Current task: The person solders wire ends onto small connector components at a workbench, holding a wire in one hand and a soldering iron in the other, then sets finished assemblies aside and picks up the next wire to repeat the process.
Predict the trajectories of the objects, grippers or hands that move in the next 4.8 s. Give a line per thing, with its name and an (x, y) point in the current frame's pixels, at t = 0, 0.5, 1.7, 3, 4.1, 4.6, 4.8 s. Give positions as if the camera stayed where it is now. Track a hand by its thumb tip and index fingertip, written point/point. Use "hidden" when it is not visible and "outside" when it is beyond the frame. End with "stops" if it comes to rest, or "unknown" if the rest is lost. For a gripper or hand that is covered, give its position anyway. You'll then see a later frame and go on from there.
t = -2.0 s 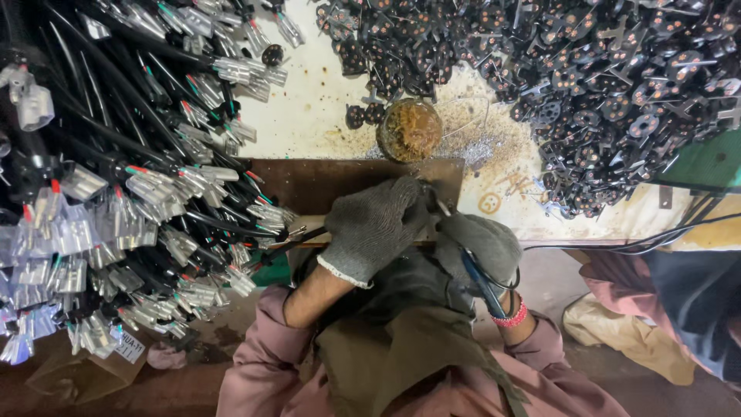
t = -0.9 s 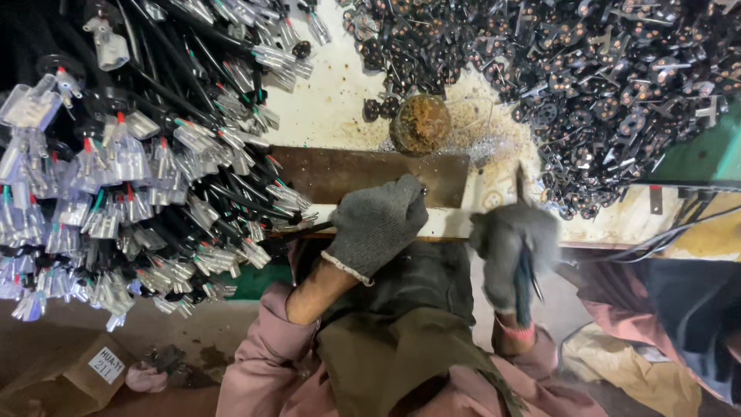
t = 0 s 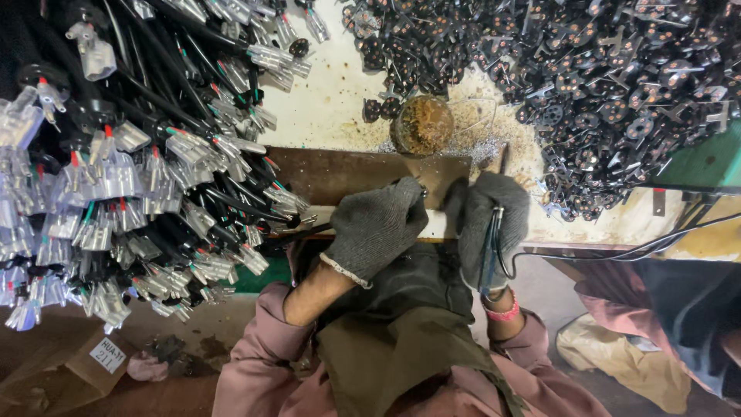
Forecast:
blue-handled soldering iron: (494, 226) (476, 180) (496, 208) (479, 233) (486, 209) (496, 229) (504, 216)
black cable with red and green wires: (322, 229) (321, 199) (321, 217) (373, 216) (378, 204) (348, 196) (353, 148)
small round black connector: (423, 191) hidden (427, 177) (417, 170) (407, 154) (370, 132) (375, 70)
left hand: (420, 202)/(411, 200) (419, 182)/(408, 179) (427, 179)/(414, 186) (409, 216)/(419, 208) (406, 196)/(404, 187) (392, 168)/(384, 171) (390, 107)/(386, 109)
right hand: (476, 195)/(481, 185) (431, 170)/(465, 156) (465, 186)/(484, 157) (426, 220)/(440, 202) (446, 191)/(464, 169) (447, 199)/(463, 200) (461, 192)/(504, 180)

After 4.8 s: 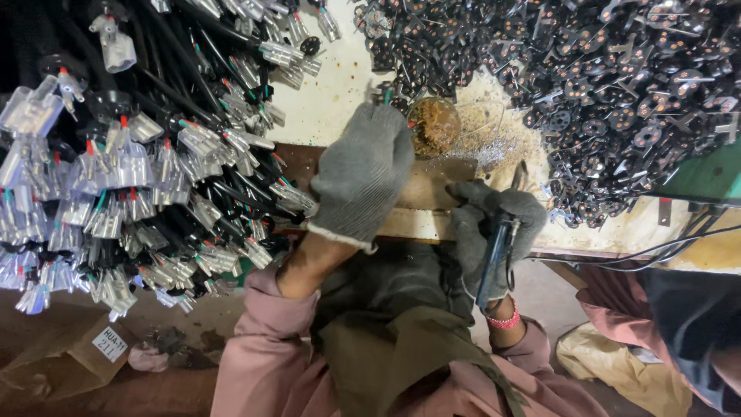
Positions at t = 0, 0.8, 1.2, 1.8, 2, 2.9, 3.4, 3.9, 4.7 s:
blue-handled soldering iron: (501, 237) (462, 237) (465, 229) (473, 229) (475, 265) (467, 259) stops
black cable with red and green wires: (359, 168) (371, 223) (384, 222) (355, 219) (348, 219) (324, 236) stops
small round black connector: (383, 95) (430, 190) (435, 187) (424, 189) stops
left hand: (396, 130)/(392, 133) (410, 212)/(414, 204) (430, 219)/(430, 202) (411, 192)/(406, 196) (409, 194)/(409, 193) (420, 208)/(418, 193) (415, 202)/(411, 197) (417, 206)/(411, 195) (422, 207)/(415, 194)
right hand: (462, 210)/(504, 203) (433, 202)/(451, 187) (422, 220)/(450, 189) (433, 223)/(448, 197) (443, 238)/(454, 220) (438, 248)/(451, 229) (442, 247)/(454, 227) (446, 238)/(457, 222) (440, 237)/(451, 219)

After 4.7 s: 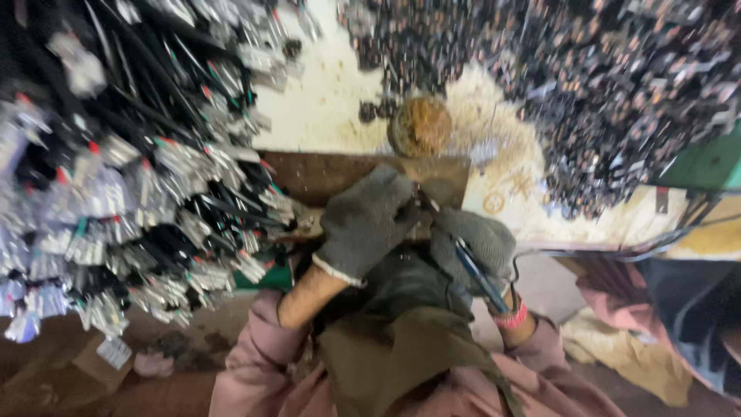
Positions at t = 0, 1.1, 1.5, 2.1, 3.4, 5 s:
blue-handled soldering iron: (463, 251) (541, 289) (536, 179) (480, 231) (483, 221) (527, 236)
black cable with red and green wires: (315, 241) (291, 239) (296, 233) (294, 247) (367, 213) hidden
small round black connector: (417, 189) (390, 188) (396, 186) (395, 188) (417, 199) hidden
left hand: (416, 206)/(408, 194) (389, 201)/(387, 196) (388, 197)/(386, 193) (386, 192)/(380, 199) (388, 230)/(390, 207) outside
right hand: (436, 236)/(446, 218) (487, 243)/(507, 226) (490, 132)/(518, 128) (438, 219)/(476, 198) (443, 198)/(466, 178) (504, 202)/(511, 185)

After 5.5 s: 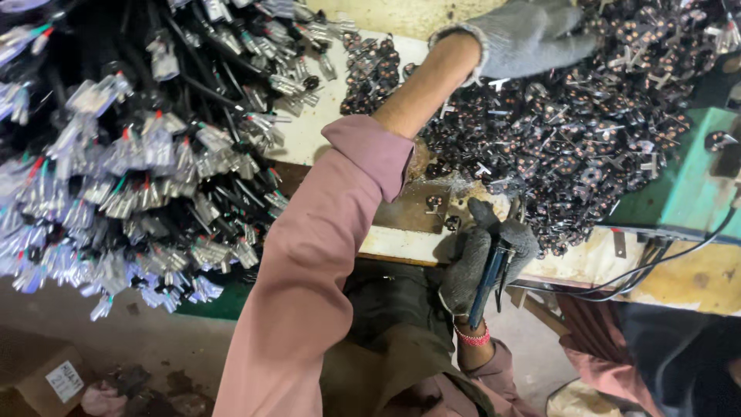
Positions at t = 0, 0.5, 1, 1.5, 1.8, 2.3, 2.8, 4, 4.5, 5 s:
blue-handled soldering iron: (498, 261) (498, 254) (494, 255) (484, 253) (490, 276) (459, 295) (459, 272) (460, 284) (462, 253) (462, 271)
black cable with red and green wires: hidden hidden (225, 107) (348, 212) (367, 293) (350, 247) (365, 268) (360, 261) (344, 209) (320, 238)
small round black connector: (434, 204) (434, 204) (434, 204) (434, 204) (434, 204) (434, 204) (434, 204) (434, 204) (425, 206) (401, 216)
left hand: (606, 47)/(577, 35) (495, 168)/(489, 112) (239, 149)/(262, 107) (346, 246)/(343, 255) (353, 304)/(353, 301) (366, 240)/(367, 240) (380, 265)/(384, 249) (384, 240)/(381, 235) (374, 196)/(372, 189) (385, 225)/(380, 219)
right hand: (481, 233)/(459, 241) (490, 227)/(471, 219) (479, 225)/(481, 212) (470, 226)/(466, 215) (442, 251)/(444, 234) (437, 271)/(437, 262) (420, 253)/(450, 237) (428, 250)/(441, 238) (430, 220)/(460, 212) (416, 252)/(438, 231)

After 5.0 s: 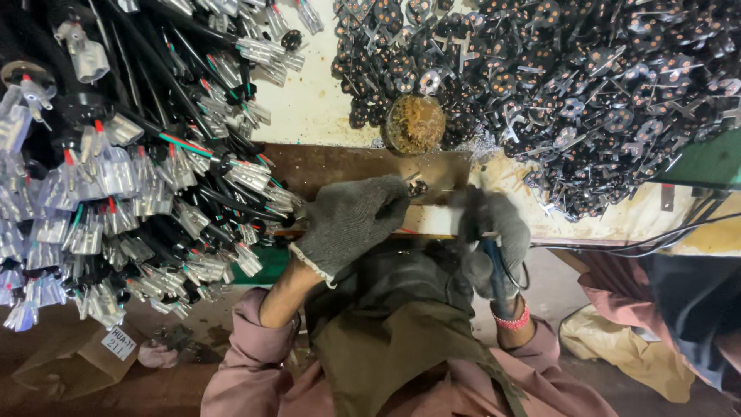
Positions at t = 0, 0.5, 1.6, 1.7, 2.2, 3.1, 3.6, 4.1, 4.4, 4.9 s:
blue-handled soldering iron: (492, 249) (471, 254) (470, 254) (466, 253) (473, 246) (468, 249) (517, 262) (471, 233) (481, 261) (482, 250)
black cable with red and green wires: (330, 222) (306, 230) (313, 234) (312, 233) (310, 236) (310, 239) (318, 237) (320, 235) (358, 225) (382, 226)
left hand: (401, 202)/(395, 195) (403, 198)/(394, 196) (413, 206)/(406, 198) (412, 206)/(406, 196) (413, 211)/(412, 192) (413, 209)/(409, 197) (414, 201)/(408, 197) (425, 223)/(412, 199) (416, 196)/(404, 190) (427, 201)/(408, 194)
right hand: (438, 229)/(463, 206) (437, 242)/(451, 222) (440, 245)/(450, 226) (441, 245)/(450, 227) (438, 237)/(443, 217) (442, 233)/(454, 213) (465, 224)/(487, 208) (434, 203)/(454, 182) (443, 234)/(453, 208) (433, 238)/(451, 222)

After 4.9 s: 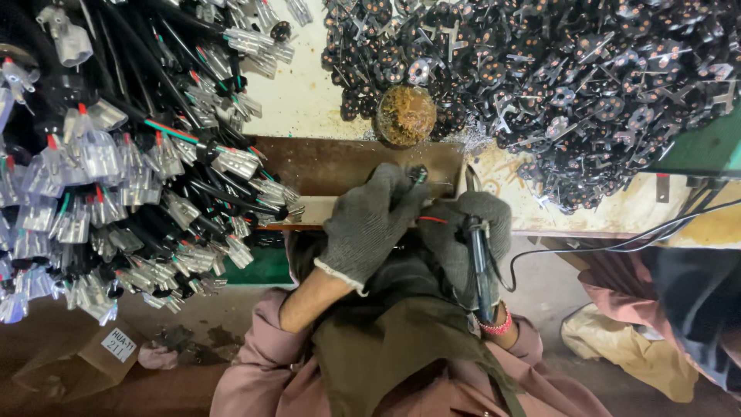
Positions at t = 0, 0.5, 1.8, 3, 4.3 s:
blue-handled soldering iron: (477, 243) (477, 239) (485, 222) (457, 224) (453, 225)
black cable with red and green wires: (376, 220) (364, 218) (344, 159) (340, 225) (351, 218)
small round black connector: (418, 175) (407, 172) (360, 73) (380, 166) (413, 180)
left hand: (420, 193)/(401, 187) (396, 208)/(398, 196) (377, 119)/(374, 116) (379, 202)/(377, 191) (397, 193)/(392, 193)
right hand: (428, 232)/(446, 215) (426, 228)/(464, 199) (446, 208)/(484, 190) (417, 203)/(428, 181) (412, 204)/(425, 181)

